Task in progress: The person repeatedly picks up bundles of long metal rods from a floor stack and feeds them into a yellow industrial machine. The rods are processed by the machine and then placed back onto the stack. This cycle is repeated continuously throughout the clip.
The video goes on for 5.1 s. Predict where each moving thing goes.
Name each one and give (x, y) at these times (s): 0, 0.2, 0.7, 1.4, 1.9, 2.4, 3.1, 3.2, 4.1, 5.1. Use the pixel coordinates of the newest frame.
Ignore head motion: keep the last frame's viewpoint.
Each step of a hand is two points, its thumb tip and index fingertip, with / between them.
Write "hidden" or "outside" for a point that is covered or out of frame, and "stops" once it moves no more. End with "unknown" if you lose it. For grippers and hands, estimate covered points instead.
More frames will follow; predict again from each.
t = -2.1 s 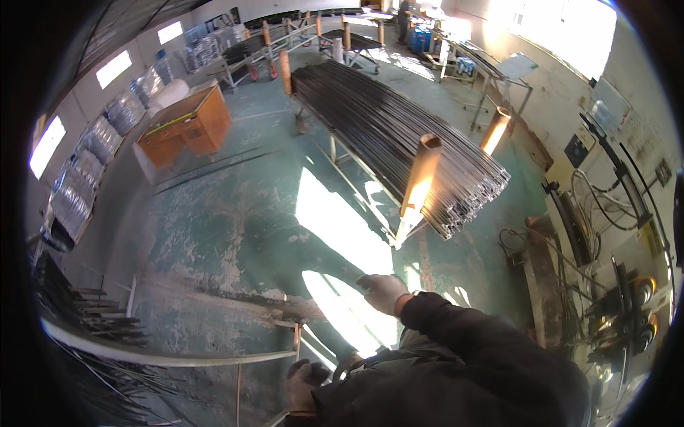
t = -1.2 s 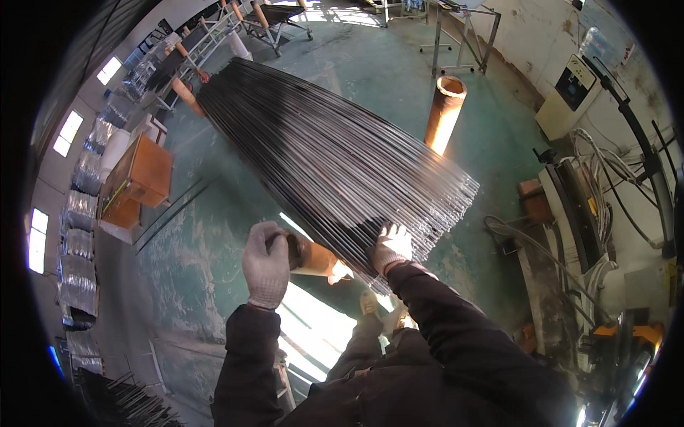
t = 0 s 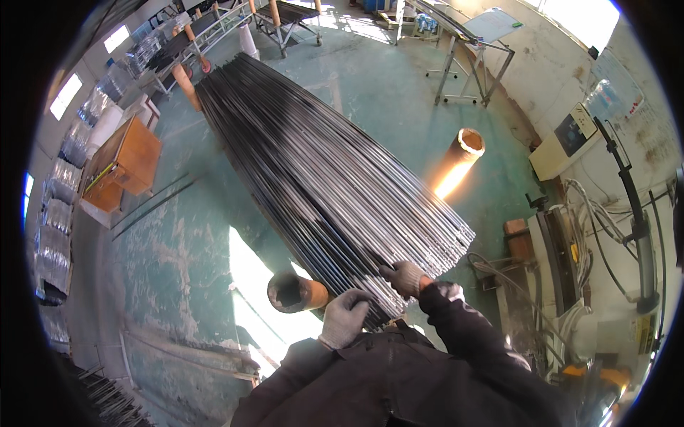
bundle of long dark metal rods: (326, 213) (333, 239) (384, 308) (545, 387) (568, 400) (571, 409) (572, 413) (570, 413) (559, 415) (641, 365)
left hand: (367, 302)/(369, 298) (354, 272)/(359, 273) (390, 271)/(388, 269) (596, 310)/(593, 306) (601, 266)/(600, 274) (590, 294)/(583, 295) (600, 307)/(596, 310) (597, 313)/(592, 320) (592, 329)/(591, 337) (569, 189)/(568, 186)
right hand: (382, 273)/(392, 282) (430, 328)/(441, 331) (472, 396)/(480, 398) (546, 419)/(551, 414) outside (571, 423)/(572, 420) (573, 417)/(572, 415) (574, 420)/(572, 416) outside/(536, 423) (469, 419)/(468, 419)

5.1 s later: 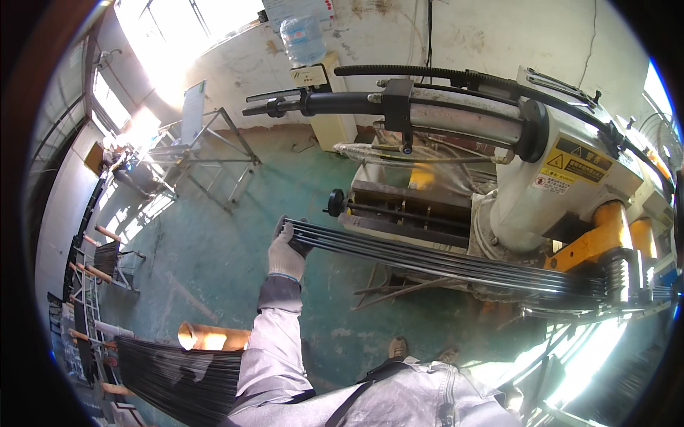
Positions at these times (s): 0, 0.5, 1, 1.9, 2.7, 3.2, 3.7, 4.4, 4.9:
bundle of long dark metal rods: (609, 288) (613, 283) (609, 293) (609, 293) (617, 285) (604, 277) (633, 298) (627, 292) (626, 290)
left hand: (284, 224)/(287, 216) (269, 226)/(284, 220) (416, 299)/(416, 291) (444, 319)/(442, 309) (486, 218)/(485, 226) unknown
right hand: (505, 388)/(506, 387) (510, 372)/(505, 376) (528, 352)/(524, 358) (573, 337)/(568, 339) (599, 277)/(599, 270) (618, 267)/(619, 258) (617, 268)/(619, 258) stops

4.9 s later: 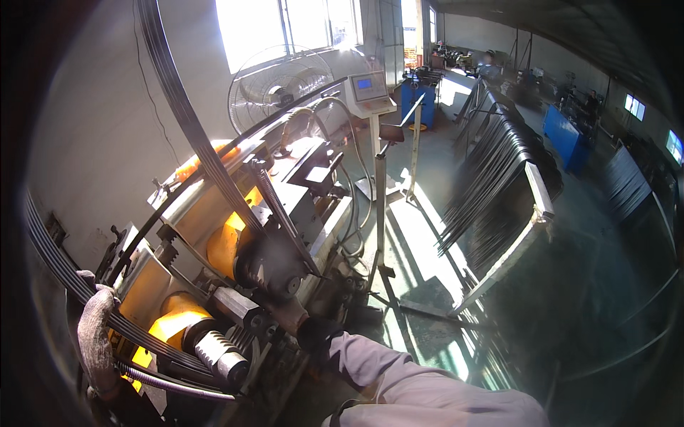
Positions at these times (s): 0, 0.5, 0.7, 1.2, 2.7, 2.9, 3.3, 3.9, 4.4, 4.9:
bundle of long dark metal rods: (259, 318) (260, 328) (258, 327) (259, 333) outside outside hidden hidden hidden hidden
left hand: (101, 302)/(108, 296) (89, 295)/(103, 294) (84, 300)/(89, 295) (91, 311)/(90, 297) unknown
right hand: (259, 302)/(254, 290) (268, 304)/(258, 294) (270, 313)/(263, 303) (269, 316)/(266, 305) (343, 406)/(330, 399) outside unknown

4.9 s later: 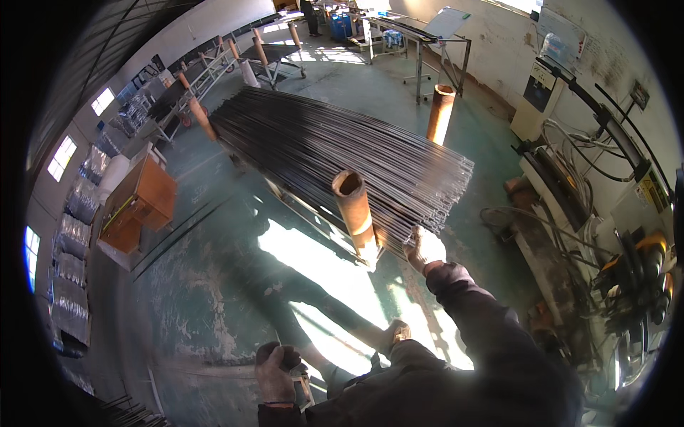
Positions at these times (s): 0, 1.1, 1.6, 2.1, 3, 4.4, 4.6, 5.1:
bundle of long dark metal rods: hidden (357, 186) (364, 169) (372, 219) (566, 279) (627, 298) (634, 302) (636, 300)
left hand: (278, 352)/(280, 346) (393, 226)/(392, 228) (406, 212)/(408, 215) (392, 184)/(399, 186) (569, 164)/(568, 167) (592, 181)/(594, 187) (590, 172)/(592, 177) (594, 182)/(594, 191)
right hand: (405, 247)/(413, 231) (405, 221)/(407, 221) (426, 202)/(436, 203) (547, 294)/(550, 290) (598, 323)/(596, 320) (636, 313)/(633, 311) stops

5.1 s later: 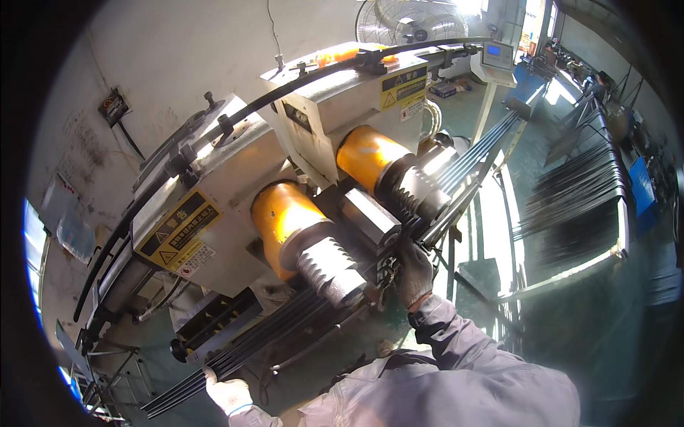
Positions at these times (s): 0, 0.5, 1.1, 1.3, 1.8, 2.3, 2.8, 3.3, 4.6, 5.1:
bundle of long dark metal rods: (379, 256) (398, 234) (204, 386) (180, 396) (166, 383) (371, 256) (371, 256) (371, 256) (374, 257) (380, 264)
left hand: (205, 363)/(215, 353) (229, 352)/(245, 347) (154, 408)/(156, 401) (149, 411)/(149, 403) (146, 415)/(151, 404) (253, 387)/(252, 384) (261, 374)/(257, 365) (218, 380)/(225, 370) (116, 215)/(104, 196) (198, 117)/(189, 95)
right hand: (408, 241)/(392, 245) (415, 273)/(409, 271) (427, 338)/(428, 344) (420, 351)/(422, 357) (398, 353)/(404, 356) (418, 310)/(418, 310) (403, 310)/(408, 309) (417, 258)/(414, 255) (382, 230)/(381, 205) (387, 225)/(382, 204)

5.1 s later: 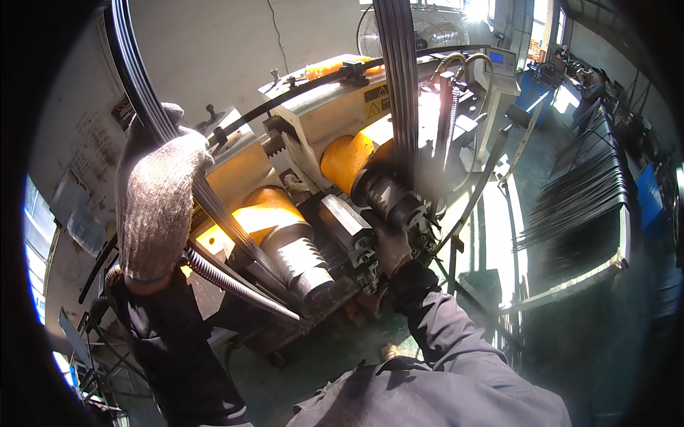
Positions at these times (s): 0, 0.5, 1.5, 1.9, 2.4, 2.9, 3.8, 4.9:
bundle of long dark metal rods: (358, 267) (355, 265) (350, 261) (350, 261) (355, 257) (355, 252) (384, 406) hidden
left hand: (183, 135)/(179, 117) (185, 139)/(182, 128) (183, 153)/(191, 154) (177, 175)/(178, 148) (162, 190)/(164, 177) (176, 186)/(172, 169) unknown
right hand: (370, 230)/(366, 211) (366, 223)/(365, 211) (366, 222)/(363, 218) (364, 237)/(359, 229) (369, 234)/(359, 225) (371, 240)/(361, 229) (350, 361)/(334, 345) unknown

